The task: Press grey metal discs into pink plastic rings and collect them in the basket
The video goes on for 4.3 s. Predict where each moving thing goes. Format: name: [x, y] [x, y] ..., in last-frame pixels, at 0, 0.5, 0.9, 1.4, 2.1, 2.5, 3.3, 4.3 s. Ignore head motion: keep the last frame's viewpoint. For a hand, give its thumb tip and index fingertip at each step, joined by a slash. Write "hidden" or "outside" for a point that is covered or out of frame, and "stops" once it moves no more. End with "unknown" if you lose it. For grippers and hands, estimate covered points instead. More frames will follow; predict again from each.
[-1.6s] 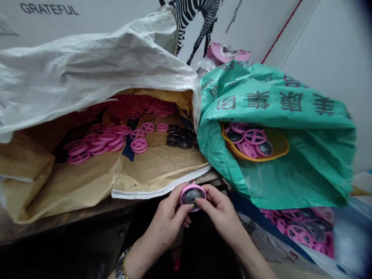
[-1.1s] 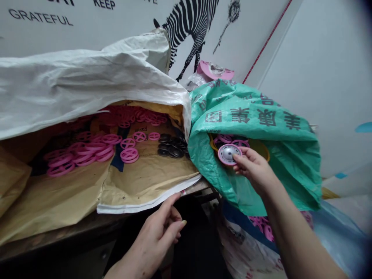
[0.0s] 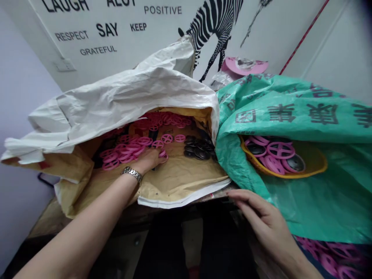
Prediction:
pink plastic spoked ring: [162, 154] [168, 165] [175, 177] [177, 185] [183, 188] [188, 188] [197, 203] [202, 203]
grey metal disc: hidden hidden hidden hidden [193, 178] [205, 182] [199, 201] [202, 209]
right hand: [238, 201]/[228, 197] [209, 196]/[200, 195] [202, 164]/[199, 157] [204, 158]/[202, 158] [202, 179]/[195, 177] [205, 184]/[210, 169] [200, 199]/[198, 190] [205, 203]/[203, 205]

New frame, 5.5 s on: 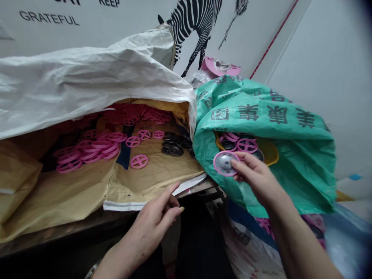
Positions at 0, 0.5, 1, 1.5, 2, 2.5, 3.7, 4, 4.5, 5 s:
pink plastic spoked ring: [226, 164] [228, 142] hidden hidden hidden hidden hidden hidden hidden hidden
grey metal disc: [226, 164] [228, 142] hidden hidden hidden hidden hidden hidden hidden hidden
pink plastic spoked ring: [139, 161] [139, 161] [141, 161] [143, 162] [161, 172] [159, 183] [152, 183] [159, 185] [166, 189] [169, 191]
grey metal disc: hidden hidden hidden hidden hidden hidden [164, 175] [162, 186] [167, 194] [169, 192]
left hand: [180, 206]/[182, 184] [162, 178]/[165, 167] [153, 163]/[157, 160] [147, 164]/[144, 161] [164, 174]/[161, 161] [160, 180]/[161, 178] [156, 181]/[157, 174] [163, 188]/[164, 180] [166, 192]/[173, 190] [171, 196]/[173, 182]
right hand: [229, 162]/[227, 159] [233, 149]/[231, 142] [224, 137]/[227, 136] [230, 160]/[224, 158] [182, 181]/[177, 171] [167, 170]/[165, 175] [168, 170]/[172, 173] [166, 181]/[170, 181] [170, 190]/[168, 190] [170, 187]/[171, 189]

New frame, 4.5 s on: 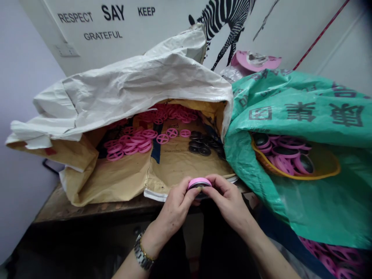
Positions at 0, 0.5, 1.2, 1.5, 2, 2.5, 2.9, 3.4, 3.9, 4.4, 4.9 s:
pink plastic spoked ring: [199, 184] [202, 187] [205, 188] [260, 164] hidden hidden hidden hidden hidden hidden hidden
grey metal disc: [200, 189] [201, 187] [205, 188] [259, 164] hidden hidden hidden hidden hidden hidden hidden
pink plastic spoked ring: [163, 139] [163, 139] [163, 139] [163, 139] [163, 139] [163, 139] [163, 139] [163, 139] [170, 146] [179, 156] [180, 154]
grey metal disc: hidden hidden hidden hidden hidden hidden [207, 159] [202, 164] [199, 170] [201, 170] [207, 166]
pink plastic spoked ring: [172, 133] [172, 133] [172, 133] [172, 133] [172, 133] [172, 133] [172, 133] [172, 133] [173, 131] [186, 145] [186, 145]
left hand: [200, 188]/[205, 187] [204, 192]/[204, 179] [206, 193]/[201, 172] [207, 196]/[207, 178] [198, 163]/[198, 156] [201, 151]/[204, 153] [202, 160]/[204, 163] [181, 147]/[181, 141] [174, 140]/[172, 137] [180, 158]/[185, 157] [179, 166]/[179, 156]
right hand: [203, 186]/[200, 186] [203, 183]/[203, 185] [212, 187]/[205, 184] [263, 162]/[258, 159] [282, 155]/[281, 146] [229, 203]/[219, 200] [225, 180]/[224, 165] [206, 165]/[203, 168] [203, 172]/[199, 173] [203, 172]/[200, 173] [210, 167]/[208, 168]

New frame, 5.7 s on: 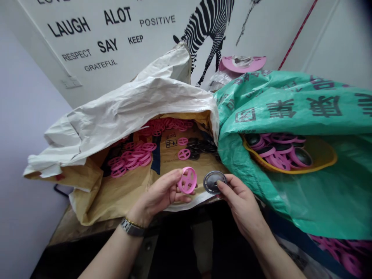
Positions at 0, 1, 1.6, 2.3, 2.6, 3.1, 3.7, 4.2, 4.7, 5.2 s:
pink plastic spoked ring: [187, 180] [201, 199] [203, 201] [248, 168] hidden hidden hidden hidden hidden hidden
grey metal disc: [214, 182] [203, 204] [203, 201] [248, 168] hidden hidden hidden hidden hidden hidden
pink plastic spoked ring: [184, 154] [184, 154] [184, 154] [184, 154] [184, 154] [187, 151] [193, 162] [191, 181] [182, 175] [175, 175]
left hand: [185, 173]/[192, 173] [201, 202]/[207, 198] [205, 207]/[204, 190] [208, 201]/[206, 181] [195, 187]/[196, 173] [192, 154]/[189, 143] [196, 169]/[192, 147] [198, 185]/[189, 165] [182, 177]/[177, 169] [173, 171]/[178, 170]
right hand: [217, 182]/[214, 182] [205, 203]/[205, 198] [206, 198]/[206, 197] [250, 165]/[250, 164] [279, 142]/[283, 135] [240, 189]/[231, 185] [222, 186]/[216, 180] [195, 172]/[193, 171] [198, 157]/[193, 157] [197, 157]/[195, 158]

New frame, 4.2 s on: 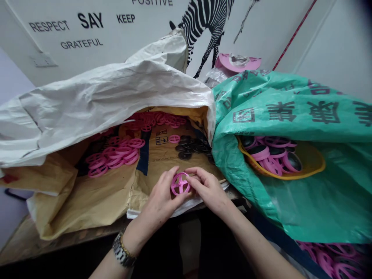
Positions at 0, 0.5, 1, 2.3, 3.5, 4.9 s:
pink plastic spoked ring: [181, 184] [170, 178] [163, 178] [187, 200] [191, 200] hidden
grey metal disc: hidden hidden [183, 157] [189, 202] [191, 201] hidden
left hand: [189, 190]/[179, 167] [172, 181]/[167, 171] [161, 174]/[167, 172] [185, 198]/[192, 193] [190, 204]/[192, 190] [199, 208]/[201, 196]
right hand: [186, 176]/[184, 174] [190, 157]/[185, 157] [189, 157]/[187, 159] [193, 188]/[194, 185] [193, 197]/[191, 196] [269, 146]/[272, 140]

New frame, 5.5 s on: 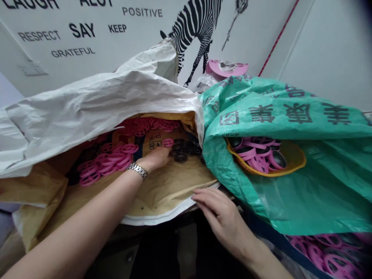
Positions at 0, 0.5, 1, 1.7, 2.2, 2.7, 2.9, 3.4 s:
pink plastic spoked ring: [168, 143] [169, 142] [161, 161] [160, 167] [164, 188] [174, 213] [178, 215] [182, 211]
grey metal disc: hidden hidden hidden [179, 161] [190, 181] [182, 206] [182, 213] [185, 215]
left hand: [173, 158]/[173, 152] [172, 144]/[170, 145] [160, 165]/[161, 166] [164, 173]/[163, 157] [165, 182]/[168, 175] [170, 201]/[184, 196] [173, 203]/[185, 198] [181, 212]/[189, 205]
right hand: [201, 203]/[190, 200] [191, 200]/[180, 197] [186, 163]/[182, 160] [183, 161]/[180, 162] [192, 179]/[193, 183] [186, 202]/[186, 199] [184, 208]/[180, 203] [186, 213]/[189, 211]

